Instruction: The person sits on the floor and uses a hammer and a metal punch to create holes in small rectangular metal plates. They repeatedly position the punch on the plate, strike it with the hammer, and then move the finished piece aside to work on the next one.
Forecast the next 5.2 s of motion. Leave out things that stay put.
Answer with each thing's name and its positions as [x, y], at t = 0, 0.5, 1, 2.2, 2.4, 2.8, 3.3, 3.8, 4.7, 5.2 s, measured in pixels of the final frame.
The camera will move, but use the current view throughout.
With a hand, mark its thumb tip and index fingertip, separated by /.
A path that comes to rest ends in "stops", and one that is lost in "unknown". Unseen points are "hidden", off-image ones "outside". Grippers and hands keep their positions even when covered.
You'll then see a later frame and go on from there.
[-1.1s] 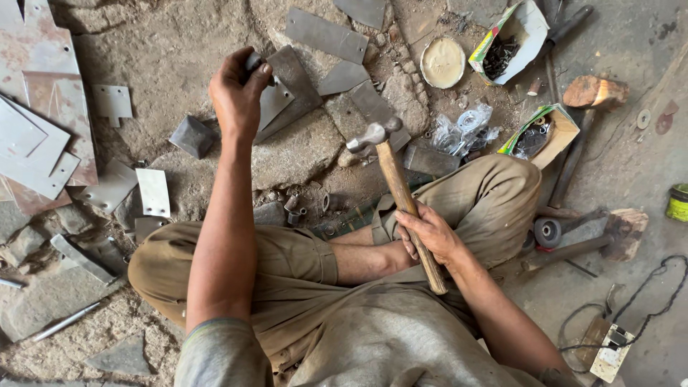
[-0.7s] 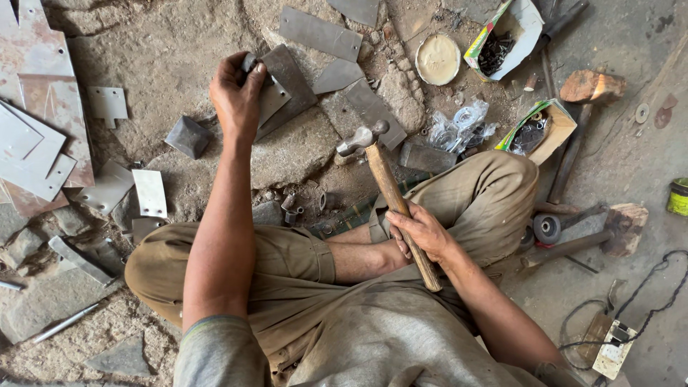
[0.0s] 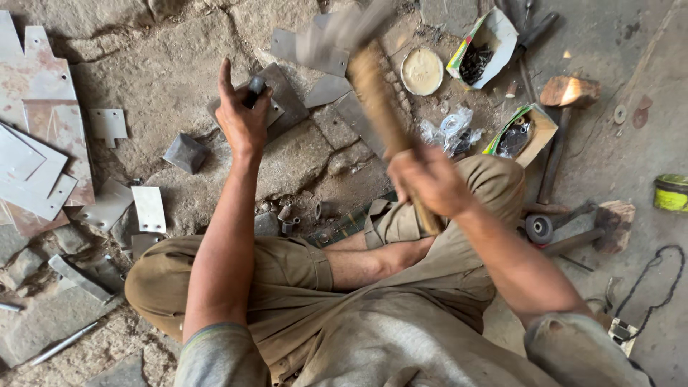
ball-peen hammer with wooden handle: [382, 113] [346, 104] [379, 172] [384, 153] [363, 146] [568, 179] [584, 156] [363, 139] [387, 107] [329, 137]
short dark metal punch: [254, 90] [243, 96] [278, 98] [286, 196] stops
left hand: [266, 90]/[223, 59] [259, 84]/[210, 62] [272, 99]/[267, 81] [276, 136]/[255, 104] [261, 120]/[246, 102] [260, 126]/[246, 105] [263, 125]/[248, 101] [254, 106]/[246, 97] [254, 126]/[241, 106] [256, 126]/[240, 105]
right hand: [403, 157]/[391, 167] [368, 143]/[368, 154] [391, 193]/[385, 201] [389, 176]/[389, 185] [382, 174]/[382, 183] [405, 168]/[385, 138] [497, 174]/[468, 127] [377, 185]/[366, 177] [375, 164]/[362, 159] [351, 159]/[349, 158]

